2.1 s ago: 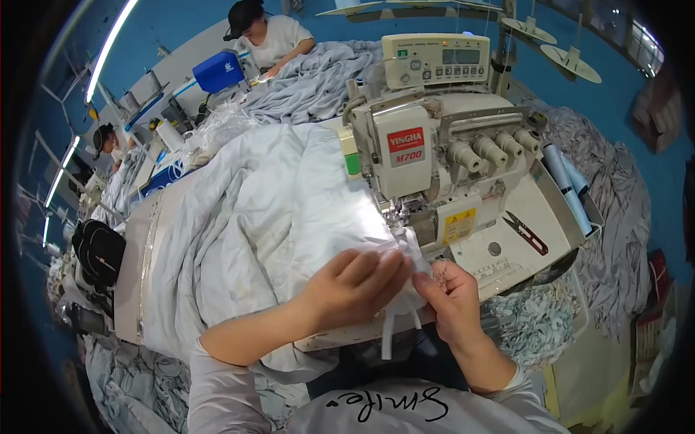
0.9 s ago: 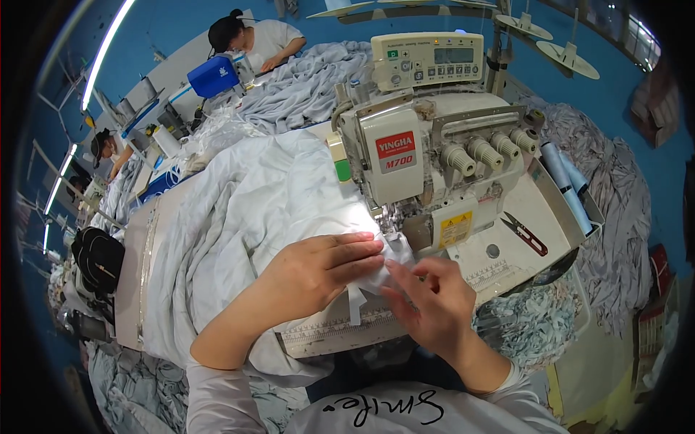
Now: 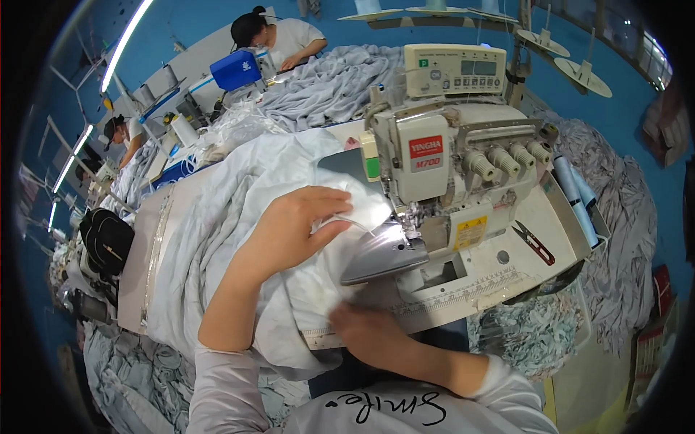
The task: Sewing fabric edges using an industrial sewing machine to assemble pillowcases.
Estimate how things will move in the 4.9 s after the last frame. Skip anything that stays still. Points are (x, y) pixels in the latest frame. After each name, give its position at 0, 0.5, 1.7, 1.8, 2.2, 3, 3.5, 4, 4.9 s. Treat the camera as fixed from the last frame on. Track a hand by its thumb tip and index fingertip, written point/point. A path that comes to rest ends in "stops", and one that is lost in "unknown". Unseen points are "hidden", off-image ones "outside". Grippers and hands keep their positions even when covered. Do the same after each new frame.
large pale gray-white fabric piece with straps: (244, 233) (266, 262) (288, 253) (288, 253) (287, 254) (310, 266) (301, 267) (301, 279) (230, 354)
left hand: (338, 230)/(346, 208) (317, 252)/(337, 237) (370, 274)/(399, 254) (369, 274)/(401, 254) (372, 270)/(401, 248) (351, 207)/(373, 194) (331, 186)/(348, 170) (322, 180)/(329, 156) (88, 333)/(101, 340)
right hand: (339, 329)/(340, 323) (389, 328)/(397, 311) (423, 297)/(419, 297) (430, 293)/(425, 294) (428, 294)/(425, 297) (420, 287)/(417, 283) (424, 289)/(426, 282) (324, 384)/(324, 369) (293, 401)/(300, 385)

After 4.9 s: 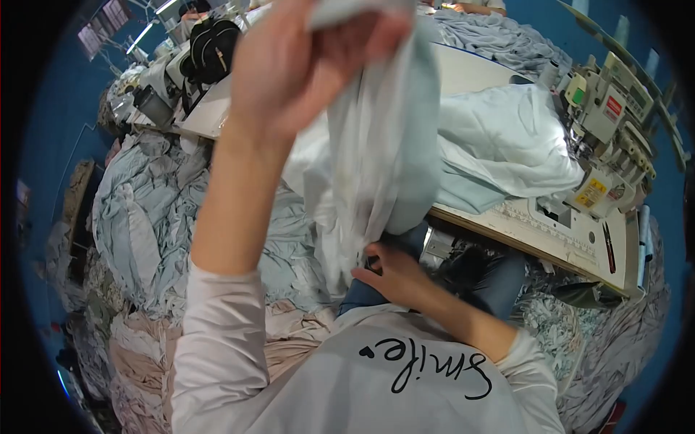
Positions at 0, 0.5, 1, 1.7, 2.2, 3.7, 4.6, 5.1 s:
large pale gray-white fabric piece with straps: (396, 152) (456, 152) (457, 195) (473, 166) (469, 154) (479, 102) (506, 116) (470, 142)
right hand: (359, 268)/(370, 256) (654, 176)/(642, 157) (566, 332)/(564, 322) (551, 233)/(556, 231) (556, 189)/(547, 195) (550, 190)/(549, 199) stops

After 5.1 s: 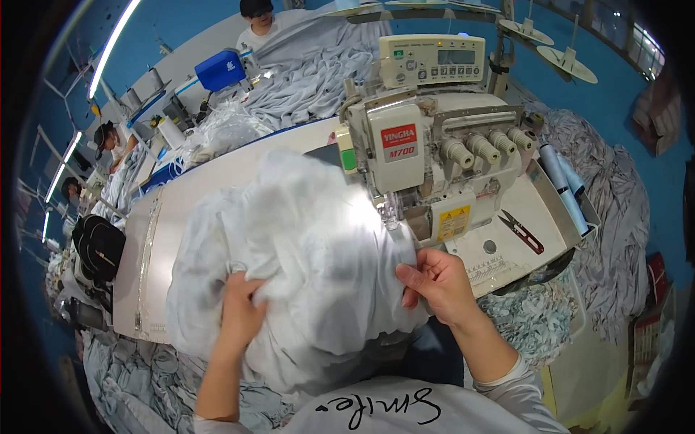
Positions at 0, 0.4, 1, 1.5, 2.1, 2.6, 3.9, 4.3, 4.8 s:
large pale gray-white fabric piece with straps: (299, 266) (291, 249) (305, 262) (274, 228) (303, 262) (289, 241) (294, 217) (294, 246) (303, 238)
left hand: (265, 304)/(261, 282) (172, 136)/(171, 121) (220, 240)/(217, 226) (158, 61)/(158, 53) (260, 250)/(254, 242) (194, 116)/(188, 119) (310, 277)/(302, 251) (241, 178)/(236, 176) (226, 120)/(222, 118)
right hand: (398, 268)/(407, 279) (406, 266)/(406, 272) (407, 267)/(409, 272) (410, 266)/(409, 271) (410, 265)/(409, 270) (410, 265)/(409, 272) (405, 272)/(410, 276) (404, 267)/(415, 277) (403, 267)/(423, 279)

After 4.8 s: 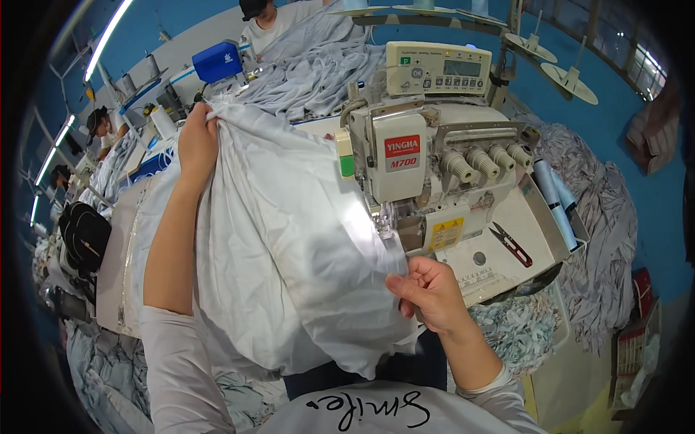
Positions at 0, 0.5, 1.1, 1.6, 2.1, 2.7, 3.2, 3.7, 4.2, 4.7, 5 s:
large pale gray-white fabric piece with straps: (288, 244) (274, 220) (282, 235) (261, 231) (266, 234) (264, 229) (260, 228) (241, 217) (232, 247) (233, 241) (231, 237)
left hand: (213, 116)/(209, 113) (187, 55)/(183, 54) (280, 165)/(271, 131) (371, 299)/(385, 286) (353, 307)/(379, 294) (343, 300)/(372, 282) (339, 288)/(370, 269) (331, 235)/(353, 219) (313, 258)/(346, 244) (300, 263)/(331, 244) (301, 272)/(341, 253)
right hand: (390, 278)/(410, 289) (388, 281)/(404, 289) (388, 275)/(402, 285) (406, 334)/(423, 317) (394, 278)/(387, 289) (398, 286)/(392, 273) (387, 290)/(397, 266) (329, 340)/(314, 327) (392, 359)/(409, 340) (401, 257)/(407, 242) (537, 244)/(538, 242)

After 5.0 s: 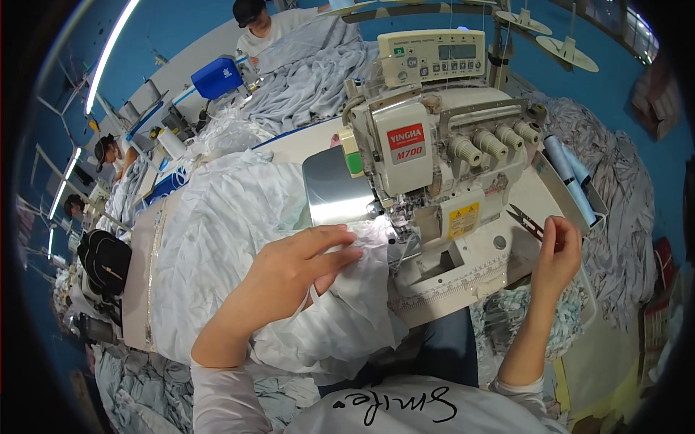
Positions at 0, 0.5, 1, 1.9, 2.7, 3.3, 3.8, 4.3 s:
large pale gray-white fabric piece with straps: (244, 250) (249, 249) (246, 257) (264, 261) (270, 261) (292, 269) (274, 276) (289, 302)
left hand: (317, 276)/(354, 253) (318, 275)/(349, 257) (315, 274)/(350, 255) (366, 282)/(396, 253) (356, 264)/(384, 242) (335, 189)/(347, 176) (330, 178)/(332, 154) (299, 270)/(273, 269)
right hand: (552, 221)/(553, 219) (435, 230)/(439, 234) (383, 328)/(388, 309) (425, 272)/(417, 242) (411, 287)/(415, 290) (411, 271)/(413, 272) (445, 330)/(446, 320) (350, 365)/(351, 342)

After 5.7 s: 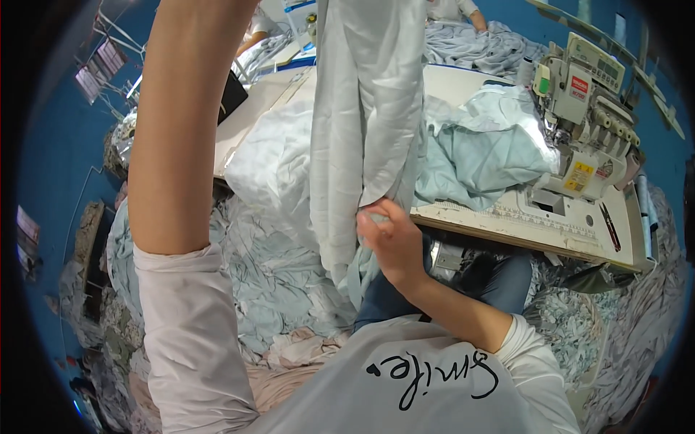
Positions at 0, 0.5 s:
large pale gray-white fabric piece with straps: (369, 152) (414, 145)
right hand: (359, 223)/(367, 209) (591, 141)/(588, 119)

